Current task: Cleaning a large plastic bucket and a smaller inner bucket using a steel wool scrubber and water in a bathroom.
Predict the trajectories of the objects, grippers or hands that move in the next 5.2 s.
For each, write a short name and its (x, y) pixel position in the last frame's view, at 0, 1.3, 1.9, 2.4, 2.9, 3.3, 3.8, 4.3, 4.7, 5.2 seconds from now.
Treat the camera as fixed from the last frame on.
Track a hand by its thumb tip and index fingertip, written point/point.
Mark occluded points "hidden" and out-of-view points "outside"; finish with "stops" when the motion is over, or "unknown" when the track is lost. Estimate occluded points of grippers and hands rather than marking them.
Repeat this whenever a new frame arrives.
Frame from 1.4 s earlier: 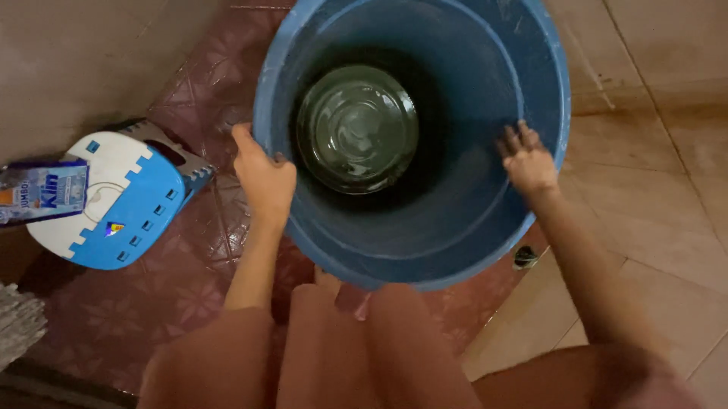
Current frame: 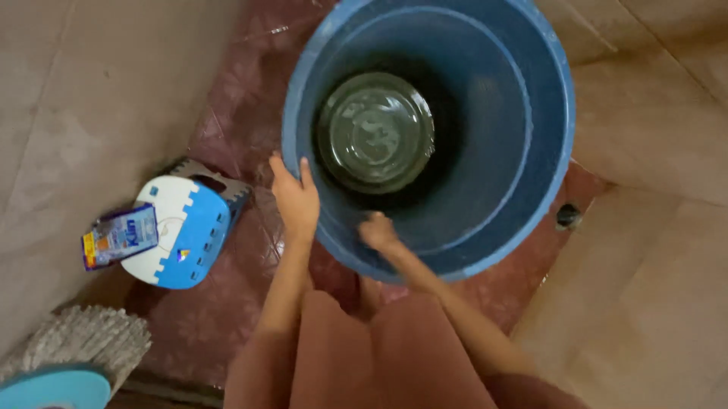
steel wool scrubber: (370, 220) (423, 188) (458, 223) (436, 233) (409, 231) (402, 257) (414, 298) (448, 266) (476, 238) (711, 250)
left hand: (303, 160)/(282, 148) (324, 215)/(290, 211) (257, 236)/(245, 219) (277, 255)/(267, 235) (290, 263)/(282, 242) (385, 354)/(421, 337) outside outside (498, 338)/(535, 321) (652, 147)/(657, 138)
right hand: (360, 218)/(363, 213) (432, 197)/(421, 172) (485, 232)/(449, 193) (466, 235)/(432, 209) (427, 225)/(401, 213) (431, 258)/(407, 231) (454, 301)/(421, 258) (487, 268)/(449, 232) (504, 234)/(479, 216) outside

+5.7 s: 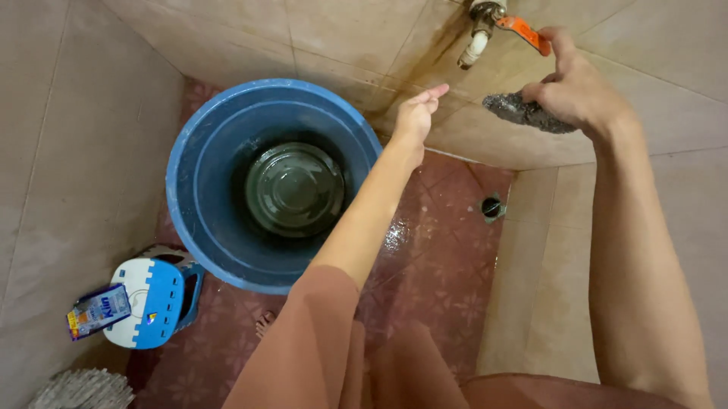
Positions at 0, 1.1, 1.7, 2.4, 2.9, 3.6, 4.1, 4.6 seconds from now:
large blue plastic bucket: (276, 185) (276, 185) (276, 185) (276, 185) (289, 172) (270, 185) (266, 180) (265, 175)
steel wool scrubber: (527, 112) (518, 125) (536, 156) (457, 216) (408, 226) (358, 255) (374, 216) (401, 155)
orange faucet lever: (524, 33) (514, 47) (525, 32) stops
left hand: (437, 103)/(448, 87) (438, 102)/(445, 90) (446, 89)/(441, 91) (262, 196)/(241, 185) (251, 256)/(229, 261) (221, 260)/(194, 266) (210, 262)/(197, 266) (207, 260)/(192, 265)
right hand: (529, 94)/(540, 39) (517, 110)/(529, 60) (544, 140)/(573, 89) (467, 213)/(450, 201) (415, 212)/(402, 211) (371, 262)/(356, 252) (379, 218)/(370, 203) (401, 155)/(401, 148)

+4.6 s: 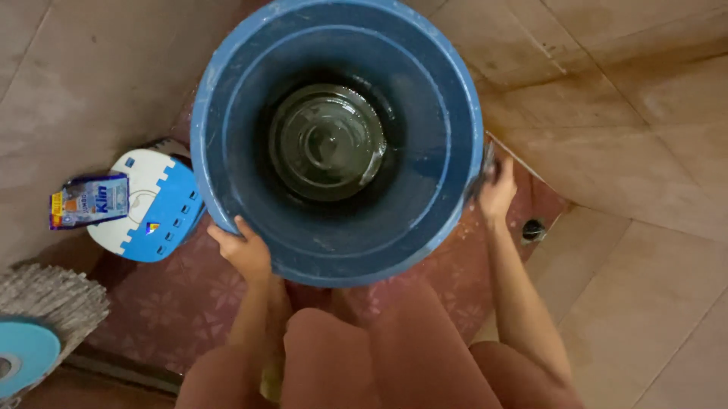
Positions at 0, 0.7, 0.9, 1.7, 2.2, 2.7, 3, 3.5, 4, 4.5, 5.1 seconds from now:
large blue plastic bucket: (337, 139) (326, 157) (326, 157) (326, 157) (326, 157) (323, 156) (310, 151) (306, 155) (319, 153) (313, 156) (305, 147)
steel wool scrubber: (488, 168) (526, 231) (541, 250) (554, 270) (512, 217) (305, 110) (183, 109) (183, 150) (188, 174) (198, 68) (210, 34)
left hand: (240, 218)/(219, 218) (651, 149)/(692, 102) outside outside (250, 176)/(216, 168) (226, 196)/(210, 195) (216, 191)/(204, 188) (213, 196)/(192, 191) (227, 200)/(203, 192) (224, 199)/(203, 194) (216, 192)/(196, 190)
right hand: (489, 169)/(490, 161) (535, 222)/(528, 211) (545, 232)/(539, 222) (561, 257)/(556, 243) (531, 210)/(516, 196) (307, 124)/(306, 97) (213, 128)/(177, 107) (214, 148)/(176, 138) (210, 180)/(183, 169) (242, 98)/(195, 72) (245, 74)/(201, 47)

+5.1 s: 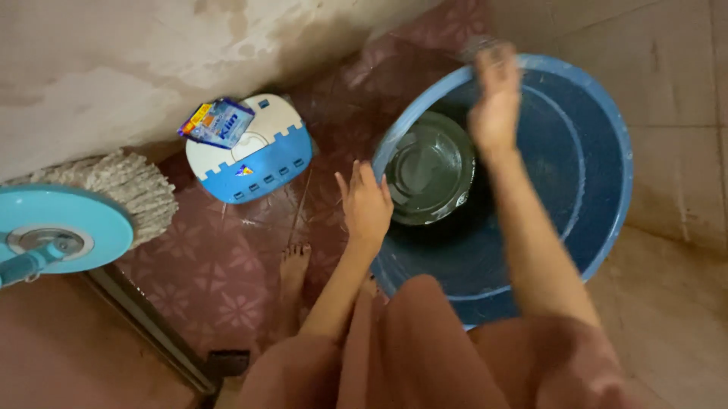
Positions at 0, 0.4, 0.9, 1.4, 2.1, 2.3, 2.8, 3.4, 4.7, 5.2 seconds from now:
steel wool scrubber: (485, 53) (472, 51) (411, 93) (567, 82) (580, 90) (438, 64) (615, 142) (618, 137) (602, 98) (619, 138)
left hand: (383, 177)/(366, 165) (392, 142)/(382, 122) (389, 147)/(379, 124) (390, 146)/(380, 125) (387, 148)/(378, 127) (389, 149)/(377, 128) (389, 150)/(379, 130) (391, 150)/(382, 129) (395, 145)/(385, 125) (397, 145)/(387, 125)
right hand: (480, 99)/(471, 59) (487, 99)/(471, 59) (440, 126)/(417, 84) (553, 101)/(561, 71) (564, 112)/(575, 77) (454, 94)/(438, 59) (612, 145)/(612, 131) (612, 142)/(620, 124) (596, 118)/(603, 91) (604, 152)/(628, 126)

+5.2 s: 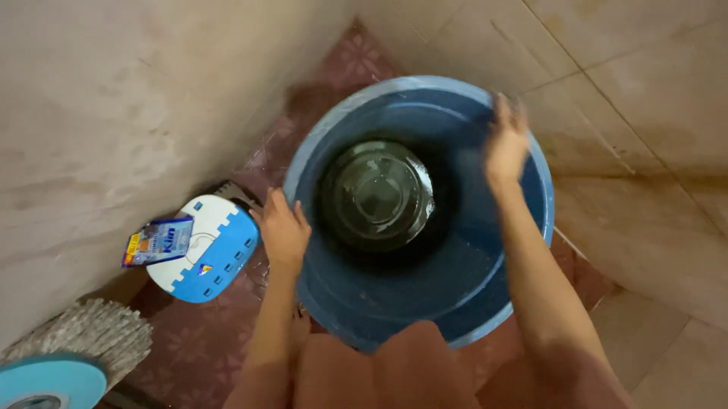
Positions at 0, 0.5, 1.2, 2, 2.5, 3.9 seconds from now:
large blue plastic bucket: (417, 212) (412, 200) (413, 209) (412, 216) (403, 219) (388, 218)
steel wool scrubber: (504, 110) (546, 191) (522, 236) (538, 166) (536, 152) (281, 153)
left hand: (295, 202)/(277, 189) (292, 199)/(274, 186) (293, 207)/(275, 200) (299, 207)/(282, 194) (296, 210)/(277, 196) (275, 257)/(257, 242)
right hand: (498, 127)/(505, 96) (536, 200)/(545, 177) (530, 256)/(527, 232) (531, 175)/(537, 152) (527, 161)/(529, 134) (307, 186)/(271, 164)

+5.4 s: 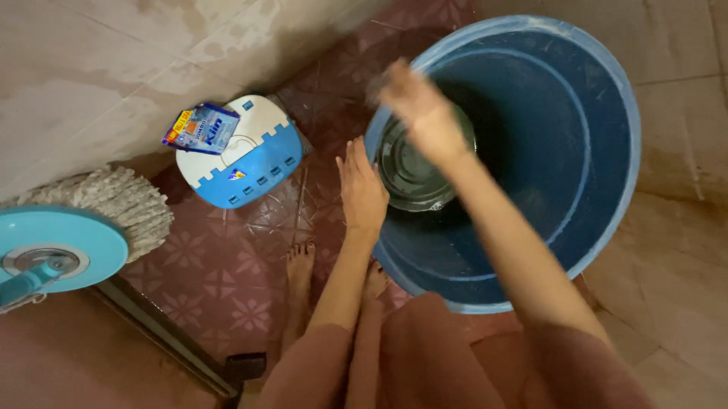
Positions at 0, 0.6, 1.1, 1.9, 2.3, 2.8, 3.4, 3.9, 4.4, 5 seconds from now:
large blue plastic bucket: (502, 164) (501, 157) (502, 161) (524, 175) (532, 183) (533, 188) (521, 181) (525, 189) (515, 200) (505, 196)
steel wool scrubber: (384, 89) (372, 103) (373, 114) (398, 134) (390, 212) (399, 241) (425, 264) (410, 230) (404, 255) (405, 247)
left hand: (374, 165)/(356, 138) (372, 166)/(356, 136) (376, 167)/(361, 135) (356, 158)/(369, 142) (396, 141)/(403, 109) (398, 167)/(419, 136) (385, 186)/(406, 157) (388, 194)/(413, 162) (386, 236)/(406, 210) (380, 235)/(387, 206)
right hand: (415, 119)/(388, 86) (406, 120)/(378, 96) (404, 132)/(380, 106) (403, 167)/(393, 127) (385, 225)/(382, 201) (395, 253)/(391, 227) (431, 284)/(413, 261) (412, 253)/(409, 222) (388, 280)/(404, 251) (399, 263)/(415, 239)

